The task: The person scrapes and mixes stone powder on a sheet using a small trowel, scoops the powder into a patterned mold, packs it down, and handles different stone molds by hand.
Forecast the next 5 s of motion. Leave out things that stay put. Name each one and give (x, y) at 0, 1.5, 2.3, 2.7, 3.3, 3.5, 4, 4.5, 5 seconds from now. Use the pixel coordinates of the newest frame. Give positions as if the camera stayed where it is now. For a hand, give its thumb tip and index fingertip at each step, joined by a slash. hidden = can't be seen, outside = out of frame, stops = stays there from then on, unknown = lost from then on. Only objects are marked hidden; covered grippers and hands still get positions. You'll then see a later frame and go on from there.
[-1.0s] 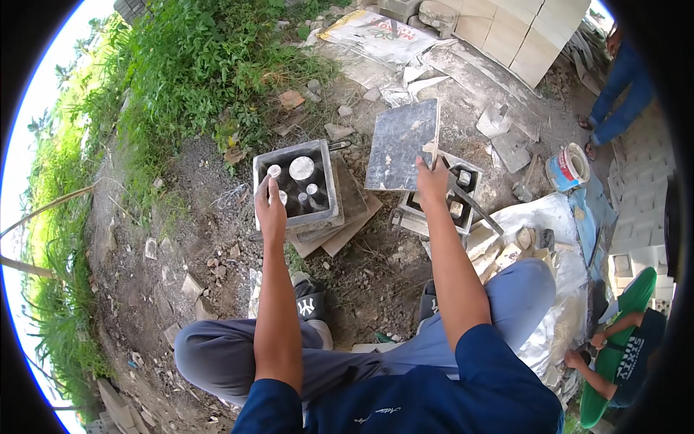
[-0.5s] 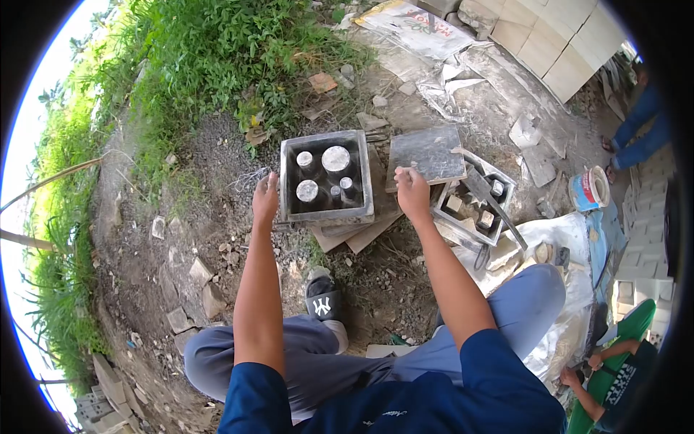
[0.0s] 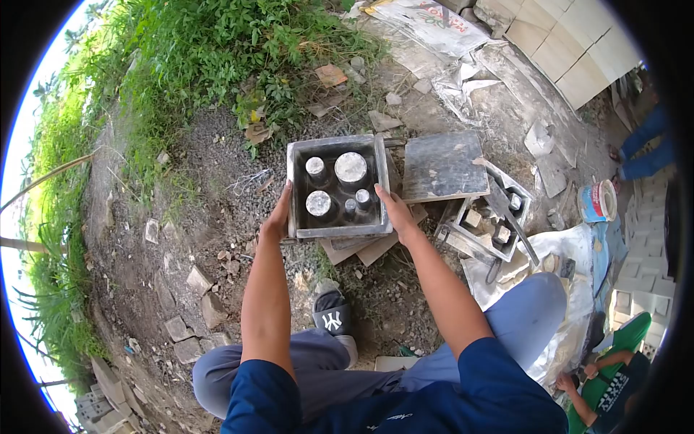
square metal mold with round pegs: (338, 186) (337, 202) (325, 209) (340, 203) (493, 227) (539, 266) (575, 311) (573, 369) (532, 377)
left hand: (293, 181)/(308, 187) (286, 196)/(307, 199) (276, 204)/(292, 199) (289, 202)/(305, 197) (416, 196)/(401, 183) (487, 238)/(465, 215) (573, 274)/(540, 232) (592, 322)/(581, 289) (551, 336)/(544, 329)
right hand: (379, 184)/(380, 189) (383, 197)/(387, 201) (384, 205)/(382, 226) (399, 200)/(384, 214) (552, 258)/(523, 231) (578, 294)/(557, 264) (585, 348)/(580, 319) (564, 411)/(567, 386) (524, 405)/(520, 389)

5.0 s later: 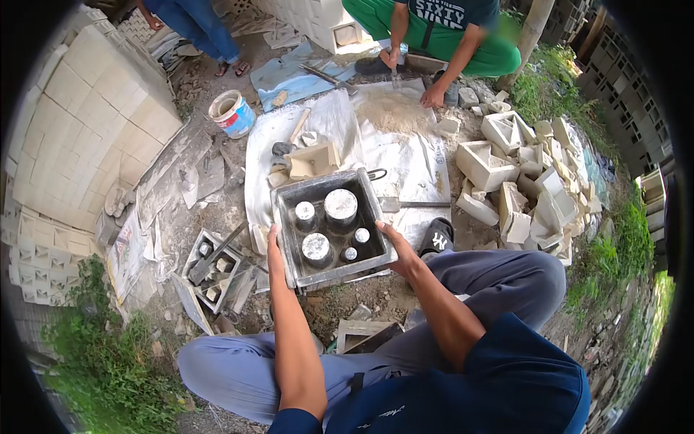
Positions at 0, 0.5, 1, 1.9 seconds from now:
square metal mold with round pegs: (331, 228) (399, 165) (409, 154) (399, 154)
left hand: (271, 226)/(282, 221) (359, 151)/(370, 156) (386, 147)/(380, 150) (205, 240)/(193, 232)
right hand: (379, 223)/(365, 226) (436, 174)/(425, 177) (438, 164)/(438, 172) (307, 233)/(314, 227)

